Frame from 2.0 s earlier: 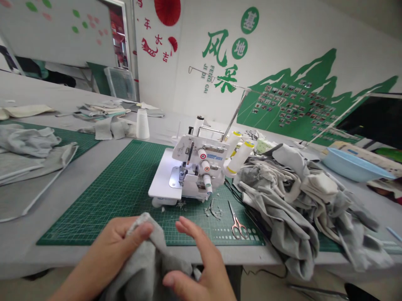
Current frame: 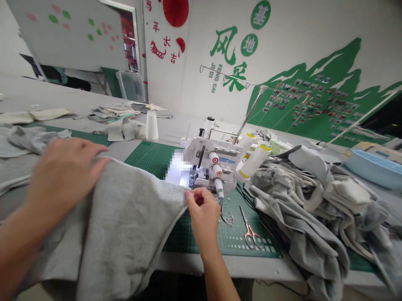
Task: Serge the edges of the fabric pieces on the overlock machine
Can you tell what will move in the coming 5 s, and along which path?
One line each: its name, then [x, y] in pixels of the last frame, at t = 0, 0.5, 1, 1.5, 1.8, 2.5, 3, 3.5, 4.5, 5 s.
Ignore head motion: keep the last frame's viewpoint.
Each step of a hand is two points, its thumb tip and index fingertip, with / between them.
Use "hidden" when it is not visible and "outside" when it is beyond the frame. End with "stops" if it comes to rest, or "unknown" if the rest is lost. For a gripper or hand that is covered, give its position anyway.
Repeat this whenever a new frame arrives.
grey fabric piece: [110, 226] [106, 218] [104, 219] [107, 218] [109, 218] [110, 219] [109, 219] [112, 218] [111, 223] [108, 223]
right hand: [188, 192]/[189, 198] [196, 202]/[196, 204] [179, 220]/[179, 221] [181, 216]/[176, 224] [181, 218]/[174, 227] [174, 227]/[172, 224] [174, 228]/[173, 223] [175, 226]/[176, 220] unknown

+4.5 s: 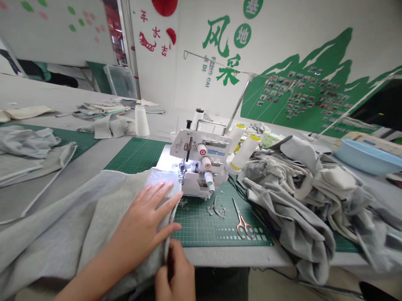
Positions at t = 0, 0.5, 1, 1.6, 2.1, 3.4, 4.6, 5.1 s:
left hand: [177, 221]/[183, 195] [179, 231]/[186, 200] [181, 225]/[182, 191] [179, 213]/[183, 185] [178, 236]/[180, 203] [180, 221]/[182, 195] [181, 234]/[181, 201] [179, 225]/[182, 196]

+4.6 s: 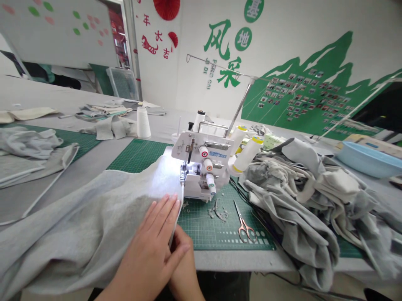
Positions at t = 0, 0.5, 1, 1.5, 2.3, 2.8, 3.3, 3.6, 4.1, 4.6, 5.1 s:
grey fabric piece: [93, 222] [93, 222] [94, 220] [94, 220] [92, 220] [93, 220] [94, 217] [95, 217] [94, 218] [95, 216] [92, 213]
left hand: [182, 237]/[183, 203] [180, 227]/[183, 198] [181, 218]/[183, 193] [181, 212]/[184, 188] [182, 225]/[183, 197] [185, 220]/[184, 193] [184, 212]/[185, 189] [182, 234]/[185, 202] [181, 223]/[185, 197] [183, 216]/[185, 192] [179, 223]/[184, 197]
right hand: [158, 236]/[154, 231] [170, 230]/[164, 243] [168, 230]/[171, 237] [166, 229]/[171, 230] [173, 227]/[170, 230] [168, 232]/[164, 248] [170, 234]/[167, 232] [167, 237]/[165, 234] [170, 230]/[166, 235] [171, 228]/[164, 247] [169, 230]/[159, 245]

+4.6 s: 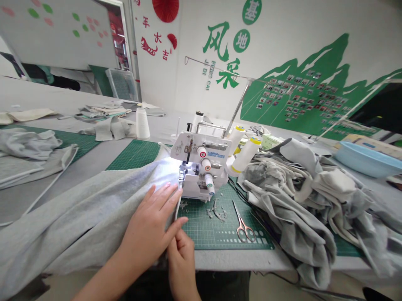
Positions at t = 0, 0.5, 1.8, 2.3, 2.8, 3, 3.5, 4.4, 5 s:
grey fabric piece: [94, 216] [91, 212] [94, 205] stops
left hand: [182, 215]/[183, 192] [177, 222]/[183, 196] [177, 233]/[179, 202] [175, 225]/[181, 198] [176, 218]/[182, 193] [176, 215]/[182, 192] [174, 216]/[182, 193] [172, 220]/[181, 197] [174, 215]/[182, 192]
right hand: [170, 227]/[163, 246] [168, 229]/[158, 244] [169, 220]/[164, 232] [171, 222]/[166, 241] [174, 220]/[168, 234] [173, 218]/[168, 231] [170, 213]/[165, 226] [176, 212]/[174, 211] [177, 217]/[183, 204]

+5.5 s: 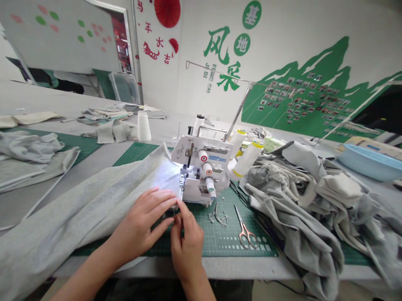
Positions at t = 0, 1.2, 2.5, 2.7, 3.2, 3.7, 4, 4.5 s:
grey fabric piece: [92, 209] [90, 211] [92, 210] [92, 211] [90, 211] [79, 211] [83, 206] [86, 205]
left hand: [168, 216]/[178, 203] [169, 212]/[180, 195] [177, 214]/[183, 196] [182, 215]/[186, 197] [185, 212]/[187, 197] [180, 204]/[183, 192] [173, 200]/[180, 185] [171, 210]/[179, 186]
right hand: [178, 221]/[177, 200] [178, 219]/[184, 198] [178, 224]/[169, 218] [176, 224]/[169, 217] [163, 220]/[154, 220] unknown

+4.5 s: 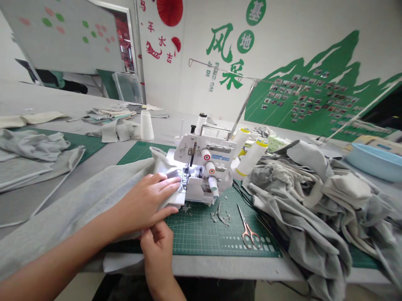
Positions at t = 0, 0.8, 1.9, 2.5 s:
grey fabric piece: [91, 202] [94, 205] [108, 223] [103, 221]
left hand: [174, 209]/[182, 185] [178, 215]/[183, 185] [195, 132]/[201, 143] [177, 161]/[173, 168]
right hand: [144, 227]/[138, 232] [150, 233]/[145, 236] [154, 230]/[151, 242] [154, 231]/[152, 243]

